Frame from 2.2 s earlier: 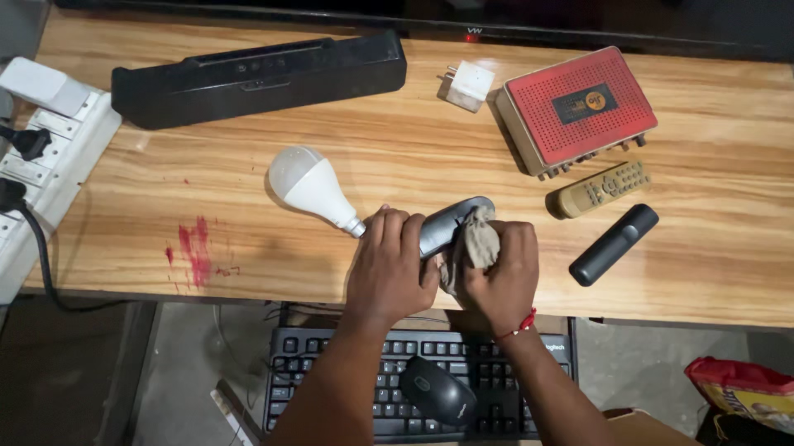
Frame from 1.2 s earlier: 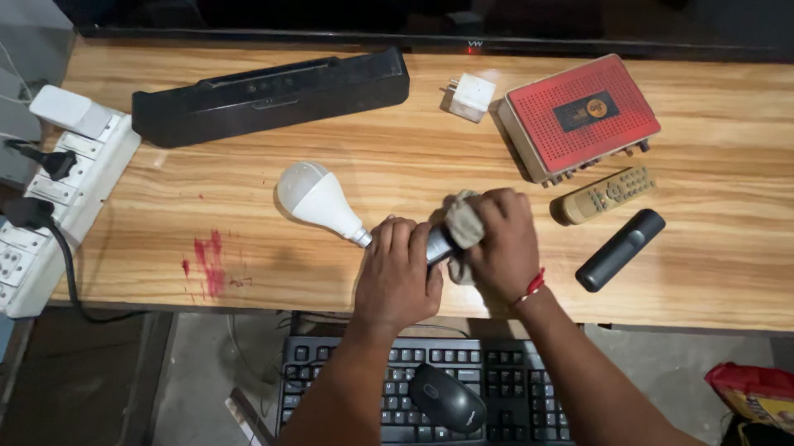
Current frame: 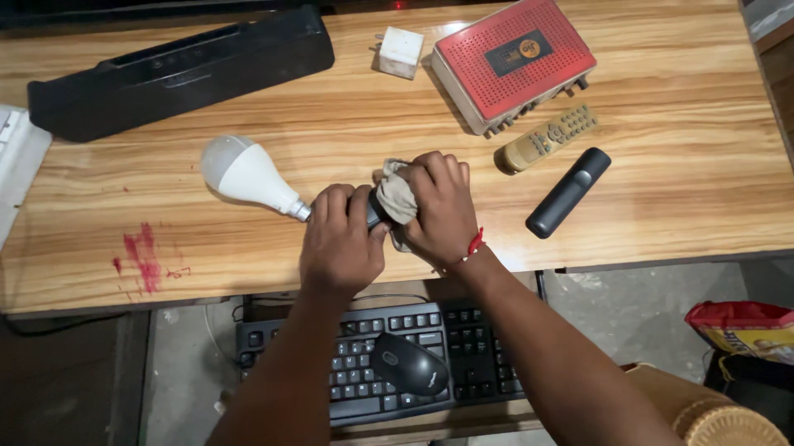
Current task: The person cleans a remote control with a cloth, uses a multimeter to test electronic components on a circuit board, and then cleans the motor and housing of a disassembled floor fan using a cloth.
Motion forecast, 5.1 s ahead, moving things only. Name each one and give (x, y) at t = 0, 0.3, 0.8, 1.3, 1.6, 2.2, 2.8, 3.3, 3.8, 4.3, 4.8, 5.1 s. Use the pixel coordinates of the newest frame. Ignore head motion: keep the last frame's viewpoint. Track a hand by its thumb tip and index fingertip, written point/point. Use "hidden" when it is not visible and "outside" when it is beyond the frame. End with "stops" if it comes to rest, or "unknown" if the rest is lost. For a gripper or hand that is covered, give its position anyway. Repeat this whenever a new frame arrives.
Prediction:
dark handset-style remote with keypad: (377, 207) (385, 202) (385, 202) (384, 205) (380, 209) (383, 206) (382, 209) (377, 209) (382, 202) (367, 193) (366, 203) (378, 198)
beige cleaning cloth: (396, 197) (420, 178) (428, 175) (434, 172) (397, 200) (424, 175) (408, 188) (390, 210) (429, 181) (392, 190) (389, 190) (422, 167)
left hand: (385, 230)/(367, 187) (390, 230)/(368, 189) (391, 231)/(366, 189) (390, 234)/(363, 199) (388, 234)/(363, 196) (390, 234)/(362, 196) (384, 237)/(367, 195) (375, 229)/(363, 193) (393, 230)/(360, 193) (382, 221)/(346, 190) (379, 223)/(351, 198) (382, 222)/(353, 200)
right hand: (409, 213)/(400, 174) (434, 190)/(429, 154) (443, 184)/(434, 146) (448, 184)/(443, 147) (393, 219)/(391, 182) (420, 175)/(422, 152) (405, 200)/(405, 171) (382, 230)/(377, 190) (433, 180)/(432, 155) (389, 225)/(386, 163) (394, 218)/(379, 170) (425, 180)/(429, 138)

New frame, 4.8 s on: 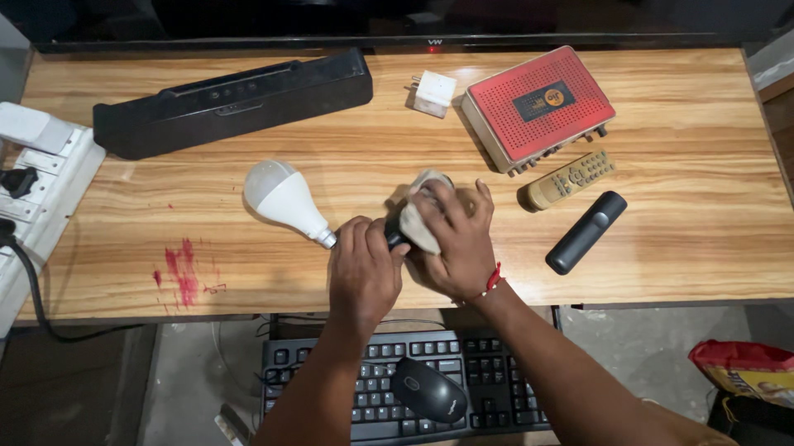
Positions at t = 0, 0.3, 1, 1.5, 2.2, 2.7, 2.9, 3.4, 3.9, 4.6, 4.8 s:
dark handset-style remote with keypad: (397, 227) (410, 223) (399, 230) (413, 224) (411, 226) (415, 223) (411, 223) (405, 220) (408, 225) (395, 236) (405, 228)
beige cleaning cloth: (421, 216) (450, 195) (419, 211) (447, 191) (434, 196) (457, 200) (455, 209) (457, 215) (456, 216) (408, 240) (452, 205)
left hand: (408, 246)/(383, 221) (412, 245)/(385, 223) (409, 246)/(386, 221) (418, 254)/(393, 216) (414, 252)/(395, 223) (413, 256)/(392, 210) (398, 248)/(382, 202) (404, 237)/(369, 203) (402, 245)/(380, 212) (390, 248)/(383, 225) (394, 246)/(383, 231)
right hand: (423, 243)/(412, 197) (452, 207)/(459, 168) (424, 244)/(410, 200) (450, 204)/(449, 169) (437, 210)/(427, 183) (458, 200)/(460, 173) (453, 213)/(459, 177) (456, 213)/(461, 193) (457, 214)/(460, 193) (415, 251)/(399, 204) (455, 210)/(458, 173)

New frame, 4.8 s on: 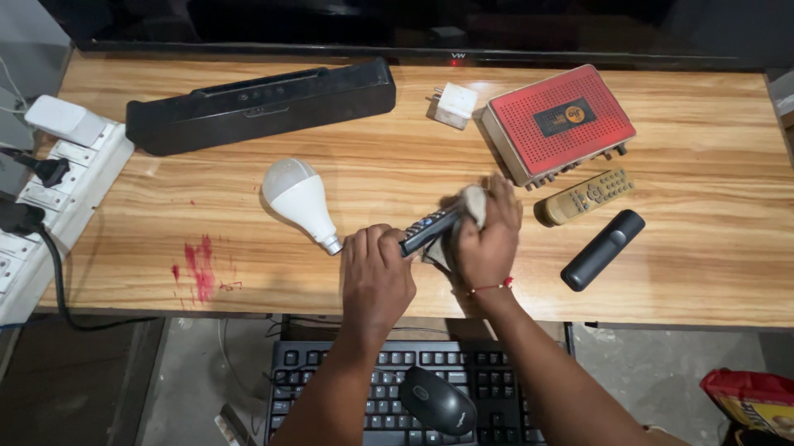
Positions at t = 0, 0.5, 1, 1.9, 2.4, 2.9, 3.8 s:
dark handset-style remote with keypad: (421, 234) (406, 243) (409, 241) (422, 242) (417, 243) (414, 238) (419, 237)
beige cleaning cloth: (468, 213) (422, 237) (433, 225) (455, 277) (450, 260) (431, 282) (444, 249)
left hand: (410, 252)/(400, 236) (406, 255)/(396, 233) (408, 251)/(394, 236) (401, 255)/(393, 230) (395, 262)/(397, 230) (397, 253)/(394, 226) (407, 251)/(397, 226)
right hand: (470, 219)/(475, 182) (426, 246)/(418, 197) (443, 235)/(433, 190) (470, 213)/(447, 222) (451, 239)/(441, 205) (438, 228)/(414, 218) (448, 263)/(435, 216)

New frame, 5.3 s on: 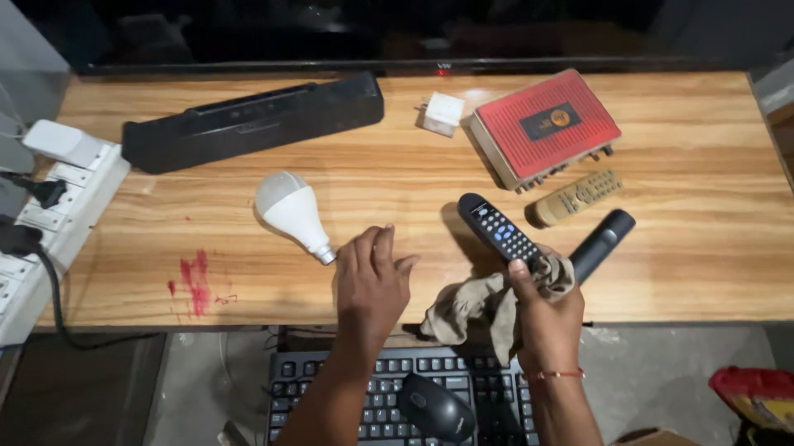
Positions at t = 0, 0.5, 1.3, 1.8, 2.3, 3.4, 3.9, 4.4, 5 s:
dark handset-style remote with keypad: (502, 234) (521, 237) (508, 265) stops
beige cleaning cloth: (493, 304) (489, 309) (616, 439) (515, 368) (364, 437) outside outside hidden hidden
left hand: (415, 255)/(387, 225) (414, 252)/(381, 223) (418, 254)/(396, 243) (460, 375)/(457, 369) outside unknown
right hand: (513, 265)/(528, 249) (514, 272)/(547, 269) (631, 394)/(663, 378) (517, 351)/(529, 313) (385, 373)/(377, 347) outside outside unknown

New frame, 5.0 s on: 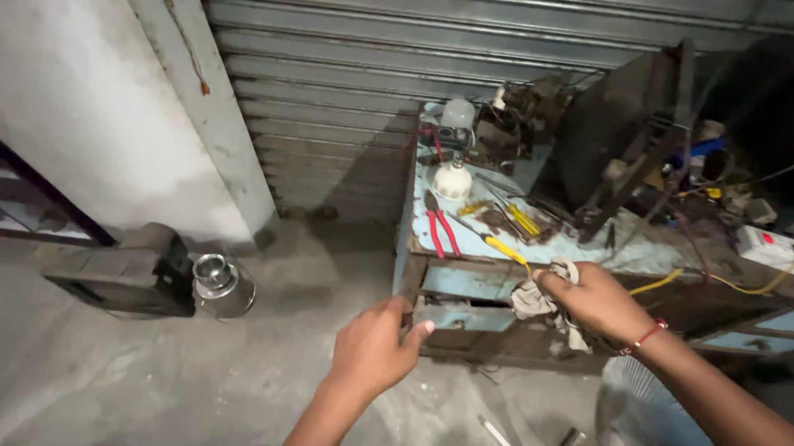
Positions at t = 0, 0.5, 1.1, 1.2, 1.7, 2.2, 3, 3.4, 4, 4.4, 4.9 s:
beige cleaning cloth: (546, 297) (481, 209) (462, 184) (468, 183) (493, 229) (484, 232) outside outside outside outside hidden
digital multimeter with probe leads: (449, 139) (449, 139) (449, 139) (449, 139) (447, 160) (438, 124) (617, 399) outside hidden hidden hidden
left hand: (427, 327)/(405, 317) (408, 194)/(392, 188) (403, 164)/(400, 136) (407, 168)/(409, 140) (434, 188)/(447, 159) (421, 160)/(438, 120) (512, 391)/(623, 402) outside outside unknown
right hand: (538, 275)/(550, 297) (467, 199)/(479, 210) (449, 176)/(457, 192) (455, 174)/(459, 188) (488, 223)/(489, 227) (483, 218)/(484, 241) outside outside outside outside unknown

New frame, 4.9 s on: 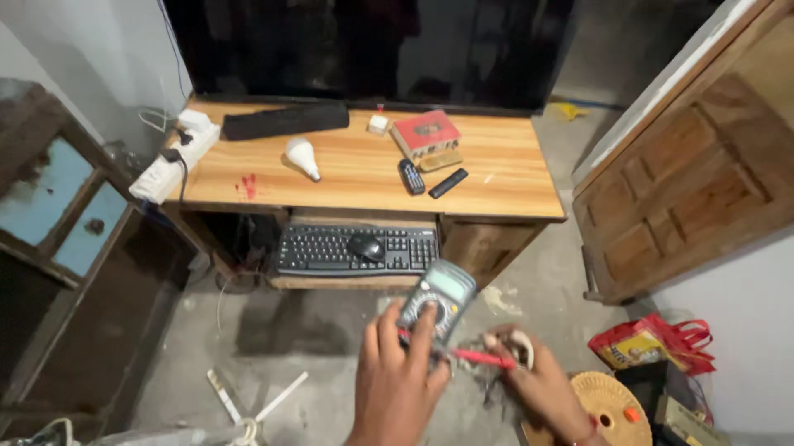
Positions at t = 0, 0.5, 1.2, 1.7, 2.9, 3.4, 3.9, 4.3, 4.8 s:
beige cleaning cloth: (499, 362) (450, 267) (419, 195) (419, 193) (362, 151) (355, 138) (367, 180) (360, 134) (345, 131)
digital multimeter with probe leads: (433, 305) (375, 162) (340, 99) (341, 117) (336, 124) (334, 126) (336, 125) (335, 125) (330, 127)
left hand: (444, 367)/(429, 307) (393, 234)/(375, 196) (353, 162)/(351, 135) (354, 174)/(351, 150) (351, 175)/(334, 149) (350, 178)/(331, 154) (342, 174)/(331, 156) (344, 175)/(332, 156) (348, 178)/(332, 154)
right hand: (491, 345)/(489, 345) (442, 244)/(441, 248) (429, 172)/(419, 187) (436, 178)/(423, 179) (373, 165)/(363, 157) (361, 145)/(360, 138) (358, 183)/(366, 187) (357, 141)/(361, 134) (350, 157)/(341, 142)

